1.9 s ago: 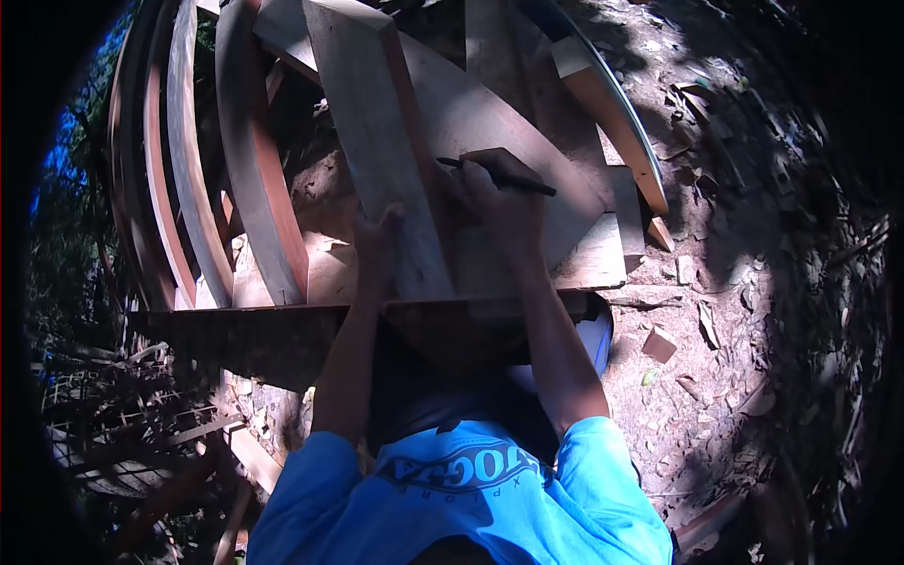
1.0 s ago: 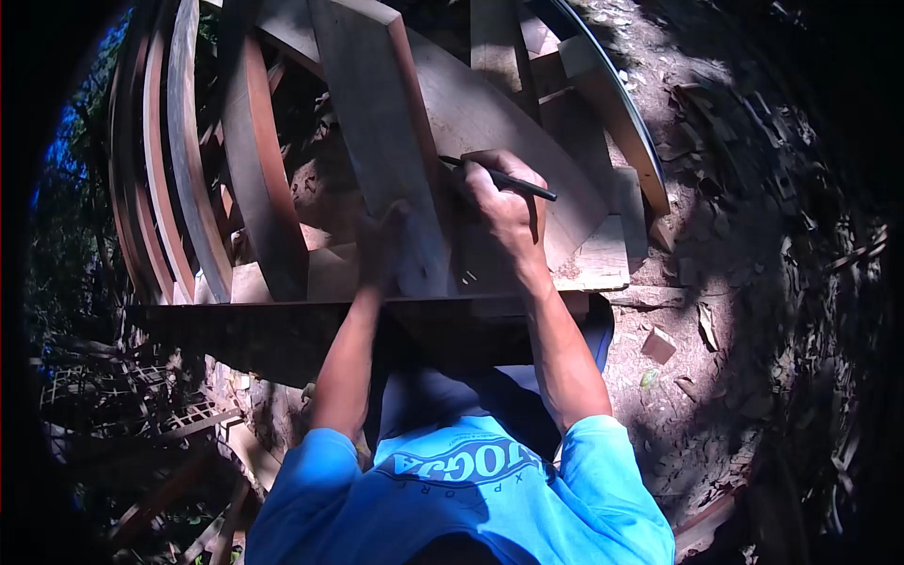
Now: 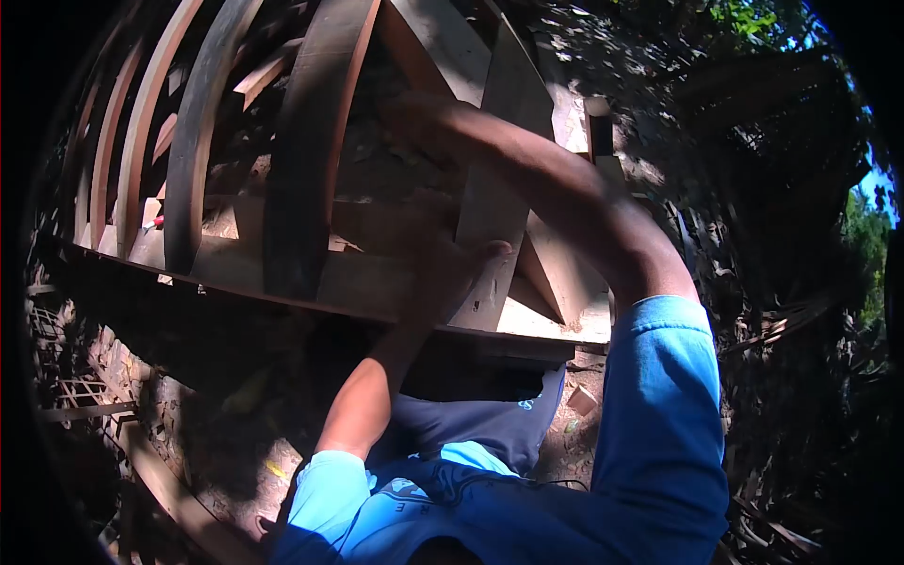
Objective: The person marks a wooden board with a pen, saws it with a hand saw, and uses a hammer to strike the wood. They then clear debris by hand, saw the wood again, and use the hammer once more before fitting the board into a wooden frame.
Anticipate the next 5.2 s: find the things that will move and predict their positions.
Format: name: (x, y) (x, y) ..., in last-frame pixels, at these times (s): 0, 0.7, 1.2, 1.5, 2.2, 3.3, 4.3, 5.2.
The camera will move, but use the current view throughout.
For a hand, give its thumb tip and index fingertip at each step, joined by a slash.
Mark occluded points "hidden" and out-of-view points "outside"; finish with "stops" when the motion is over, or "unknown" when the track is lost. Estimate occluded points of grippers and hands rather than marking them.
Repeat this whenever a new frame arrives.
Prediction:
left hand: (511, 246)/(481, 216) (501, 249)/(456, 206) (503, 248)/(462, 216) (508, 249)/(461, 236) (507, 246)/(472, 226) (507, 245)/(460, 249) (509, 247)/(469, 227) (506, 242)/(467, 239)
right hand: (380, 134)/(383, 130) (437, 209)/(434, 198) (440, 181)/(434, 174) (441, 206)/(440, 200) (445, 193)/(446, 188) (451, 203)/(451, 200) (441, 180)/(430, 174) (692, 105)/(685, 56)

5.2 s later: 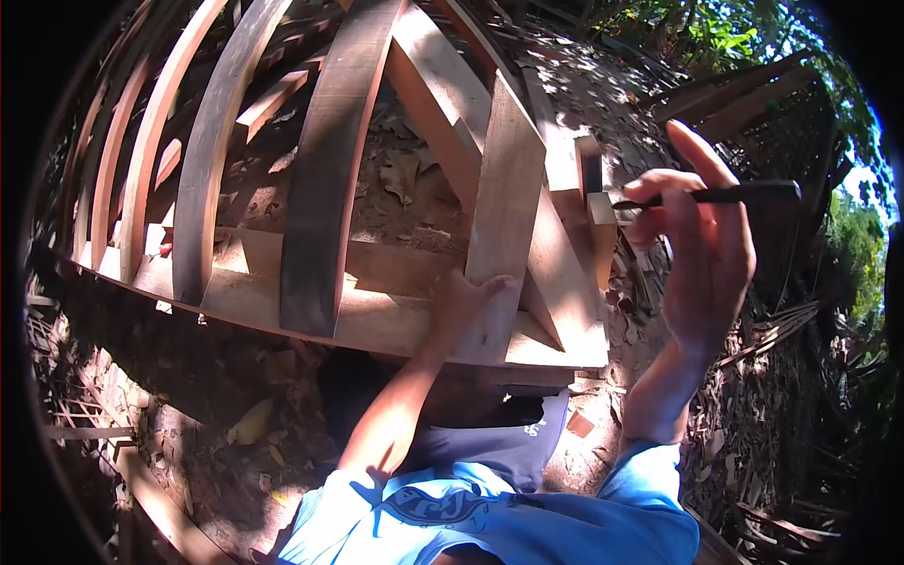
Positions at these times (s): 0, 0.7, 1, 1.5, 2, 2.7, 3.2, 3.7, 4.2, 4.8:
black pen: (709, 195) (763, 462) hidden hidden hidden hidden hidden hidden hidden hidden
reddish wooden board with angled ends: (504, 215) (461, 228) (458, 231) (462, 227) (676, 272) (755, 319) (725, 264) (664, 265) (655, 266) (637, 256)
hand saw with wooden handle: hidden (678, 265) (678, 265) (678, 265) (678, 265) (678, 265) (678, 265) (678, 265) (684, 270) (698, 262)
left hand: (511, 280)/(474, 278) (439, 249)/(468, 258) (455, 258)/(485, 265) (452, 259)/(494, 268) (683, 324)/(704, 373) (758, 311)/(744, 330) (716, 244)/(700, 263) (652, 238)/(650, 252) (649, 238)/(637, 251) (628, 233)/(613, 245)
right hand: (675, 181)/(672, 131) (766, 517)/(791, 490) (760, 553)/(791, 528) (755, 377)/(731, 340) (679, 299)/(618, 309) (780, 324)/(758, 329) (740, 272)/(729, 278) (695, 302)/(696, 303) (691, 297)/(688, 301) (713, 279)/(709, 280)

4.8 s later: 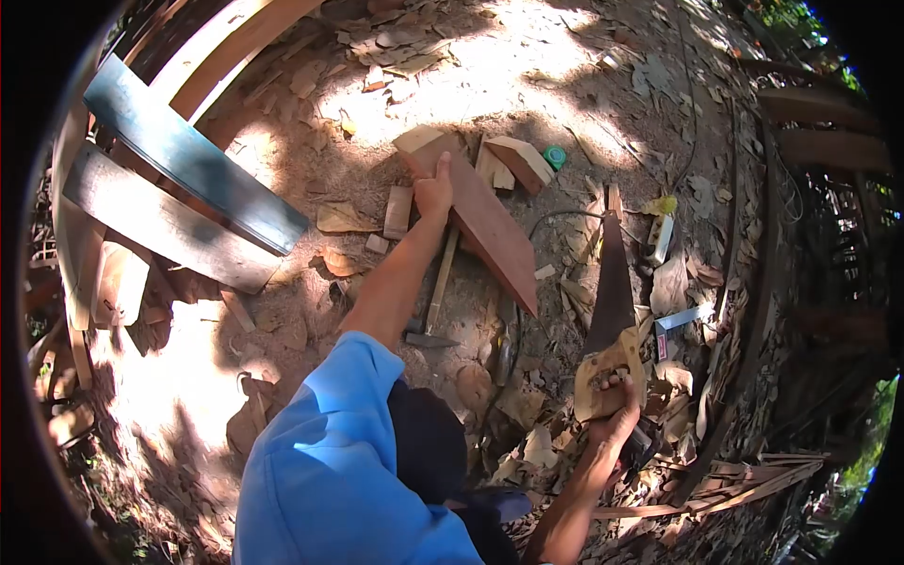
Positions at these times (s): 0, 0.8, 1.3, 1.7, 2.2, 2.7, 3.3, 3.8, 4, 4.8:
reddish wooden board with angled ends: (477, 215) (476, 220) (463, 207) (464, 200) (464, 195) (461, 198) (452, 189) (470, 200) (476, 203) (474, 207)
hand saw with wooden handle: (612, 311) (562, 262) (546, 249) (532, 241) (513, 247) (481, 248) (508, 252) (481, 239) (484, 239) (464, 230)
left hand: (446, 154)/(428, 174) (438, 150)/(428, 175) (416, 161)/(429, 164) (417, 162)/(437, 163) (428, 148)/(427, 169) (433, 168)/(427, 178) (440, 177)/(427, 181) (446, 174)/(423, 168) (459, 170)/(456, 166) (451, 179)/(451, 162)
right hand: (630, 379)/(623, 371) (568, 399)/(561, 395) (558, 406)/(546, 403) (550, 403)/(538, 399) (516, 387)/(535, 369) (494, 394)/(522, 371) (510, 421)/(539, 396) (488, 370)/(517, 338) (489, 365)/(520, 334) (478, 350)/(509, 318)

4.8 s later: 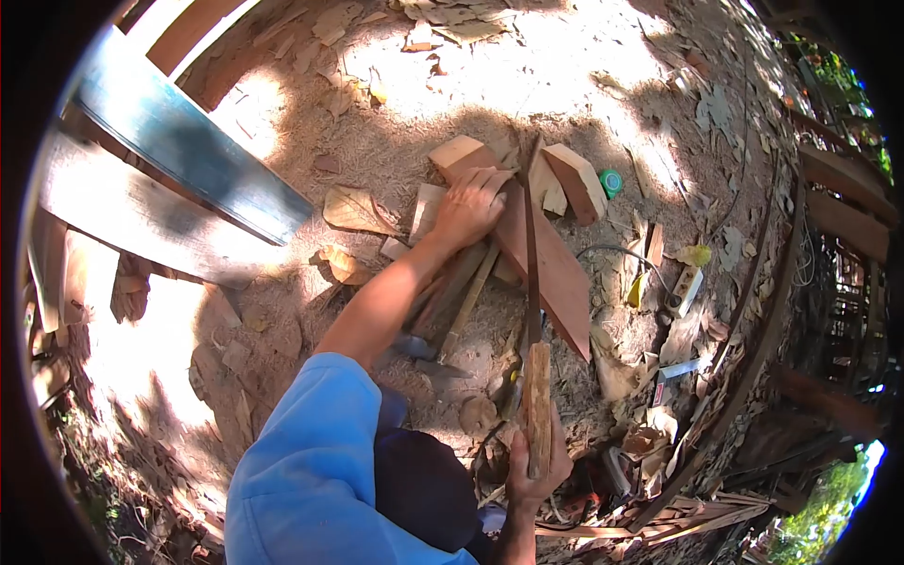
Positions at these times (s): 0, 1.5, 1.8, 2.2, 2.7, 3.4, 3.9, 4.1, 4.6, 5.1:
hand saw with wooden handle: (534, 311) (529, 310) (523, 307) (525, 298) (527, 332) (525, 244) (521, 284) (519, 332) (523, 338) (528, 328)
left hand: (502, 197)/(507, 175) (504, 200)/(515, 185) (505, 201)/(514, 185) (507, 199)/(514, 183) (507, 198)/(514, 184) (506, 192)/(510, 180) (503, 172)/(499, 164) stops
right hand: (515, 434)/(552, 403) (516, 422)/(550, 383) (510, 419)/(541, 379) (509, 404)/(541, 363) (519, 429)/(548, 392) (517, 330)/(545, 292) (512, 391)/(536, 358) (505, 441)/(535, 406) (508, 453)/(528, 427) (517, 440)/(543, 404)

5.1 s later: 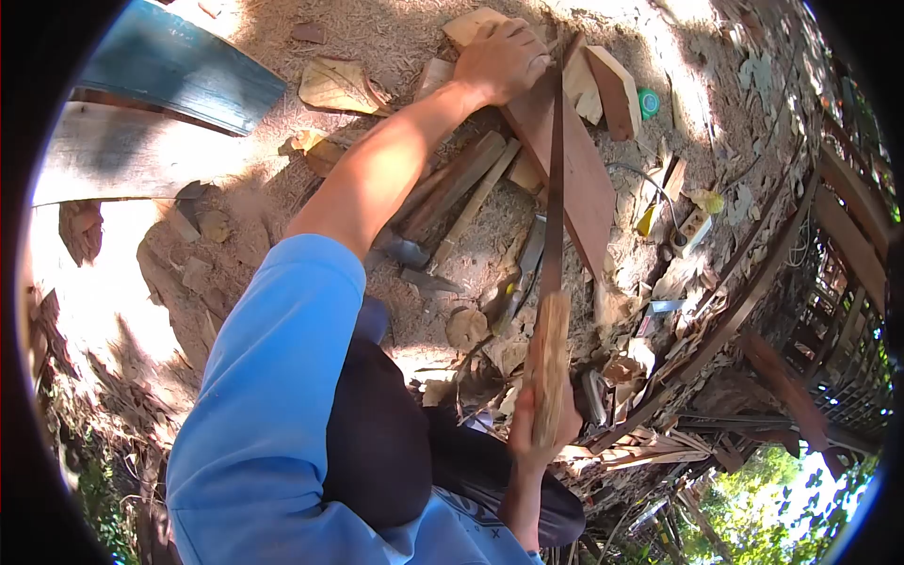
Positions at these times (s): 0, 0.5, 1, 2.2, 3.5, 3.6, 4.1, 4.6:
reddish wooden board with angled ends: (548, 130) (545, 132) (554, 133) (559, 139) (580, 127) (583, 128) (580, 124) (575, 126)
hand saw with wooden handle: (554, 254) (558, 125) (558, 221) (564, 231) (585, 146) (597, 170) (603, 134) (600, 148)
right hand: (527, 384)/(562, 348) (526, 236)/(568, 197) (528, 346)/(565, 310) (544, 340)/(575, 305) (554, 247)/(595, 204) (569, 271)/(608, 226) (587, 242)/(618, 197) (582, 266)/(616, 218)

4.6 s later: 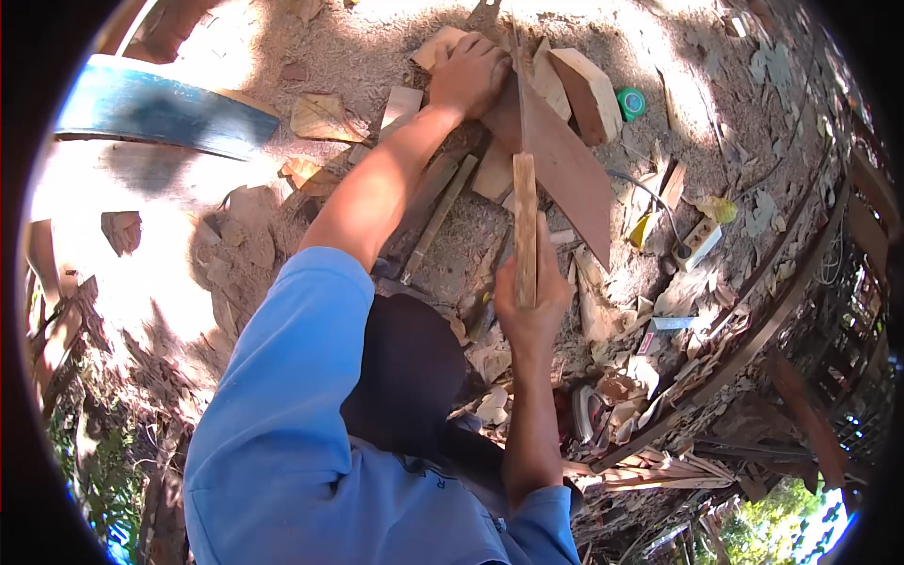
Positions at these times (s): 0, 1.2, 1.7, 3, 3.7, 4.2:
reddish wooden board with angled ends: (534, 134) (537, 135) (536, 140) (543, 139) (556, 129) (554, 132)
hand saw with wooden handle: (524, 155) (528, 266) (524, 231) (532, 286) (553, 180) (544, 138)
right hand: (510, 276)/(543, 226) (511, 389)/(546, 350) (516, 341)/(544, 304) (514, 415)/(554, 367) (543, 281)/(575, 225) (533, 253)/(565, 203)

